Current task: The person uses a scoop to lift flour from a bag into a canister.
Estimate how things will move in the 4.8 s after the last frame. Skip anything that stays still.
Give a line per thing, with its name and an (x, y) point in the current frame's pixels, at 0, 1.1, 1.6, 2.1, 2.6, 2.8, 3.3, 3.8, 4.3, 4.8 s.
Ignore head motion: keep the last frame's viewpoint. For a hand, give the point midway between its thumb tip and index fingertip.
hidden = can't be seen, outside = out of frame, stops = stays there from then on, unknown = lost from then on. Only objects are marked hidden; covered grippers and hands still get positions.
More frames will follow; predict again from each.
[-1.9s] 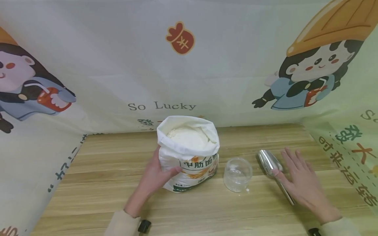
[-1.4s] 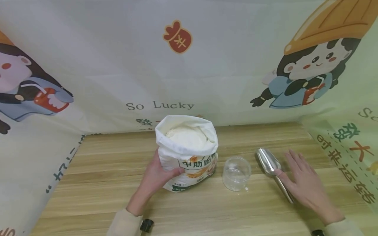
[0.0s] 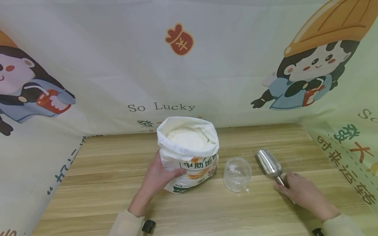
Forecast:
metal scoop: (273, 168) (276, 152) (263, 145) (239, 140) (219, 136) (215, 136) (211, 139) (206, 138) (202, 138) (199, 139)
right hand: (269, 180) (277, 161) (264, 155) (243, 148) (228, 140) (224, 140) (218, 142) (211, 142) (207, 141) (203, 142)

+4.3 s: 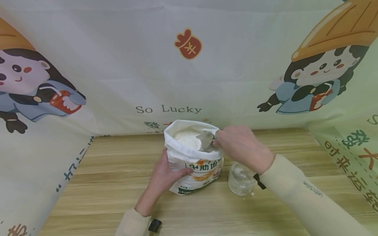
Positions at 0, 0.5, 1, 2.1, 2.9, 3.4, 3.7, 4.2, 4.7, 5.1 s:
metal scoop: (208, 140) (205, 141) (203, 140) (208, 135) (216, 135) (222, 135) (229, 136) (237, 138) (252, 145) (261, 153)
right hand: (213, 144) (209, 144) (206, 145) (214, 141) (222, 142) (228, 142) (235, 143) (242, 146) (256, 152) (265, 158)

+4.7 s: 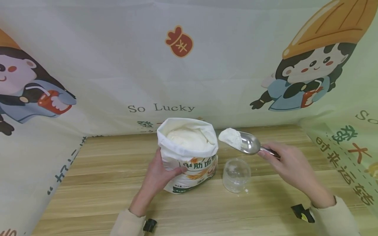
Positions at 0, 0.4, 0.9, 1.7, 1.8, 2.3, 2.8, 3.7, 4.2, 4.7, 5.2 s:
metal scoop: (246, 143) (254, 150) (259, 161) (261, 170) (261, 170) (260, 170) (257, 169) (251, 167) (246, 165) (248, 162) (257, 156)
right hand: (249, 149) (258, 155) (262, 167) (263, 173) (263, 173) (261, 171) (261, 170) (256, 166) (250, 165) (253, 164) (260, 158)

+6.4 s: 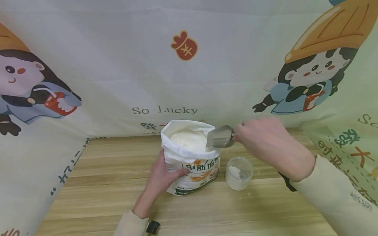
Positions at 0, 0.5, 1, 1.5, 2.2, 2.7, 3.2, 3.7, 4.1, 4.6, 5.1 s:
metal scoop: (223, 137) (216, 141) (211, 141) (206, 141) (202, 142) (201, 141) (199, 141) (199, 139) (201, 136) (207, 135) (212, 136)
right hand: (231, 140) (227, 140) (222, 141) (213, 142) (207, 146) (206, 146) (204, 145) (206, 144) (208, 141) (214, 140) (219, 141)

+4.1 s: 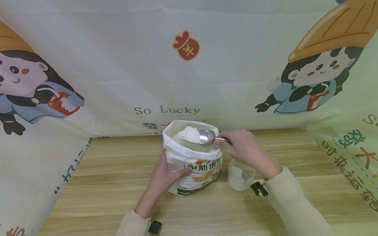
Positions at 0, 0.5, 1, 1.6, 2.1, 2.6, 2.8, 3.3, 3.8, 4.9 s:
metal scoop: (203, 136) (209, 135) (214, 136) (224, 136) (234, 137) (243, 142) (247, 143) (257, 148) (263, 159) (263, 169)
right hand: (210, 141) (216, 141) (221, 141) (230, 143) (240, 144) (247, 147) (251, 149) (261, 152) (266, 163) (265, 172)

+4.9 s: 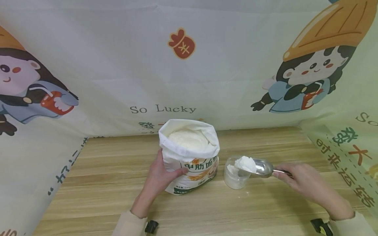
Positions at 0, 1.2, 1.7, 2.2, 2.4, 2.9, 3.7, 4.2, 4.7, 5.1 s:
metal scoop: (259, 168) (258, 166) (255, 165) (253, 164) (252, 164) (250, 164) (252, 162) (256, 160) (257, 149) (249, 145)
right hand: (261, 170) (262, 168) (261, 166) (259, 165) (258, 165) (255, 165) (259, 163) (261, 163) (263, 156) (255, 151)

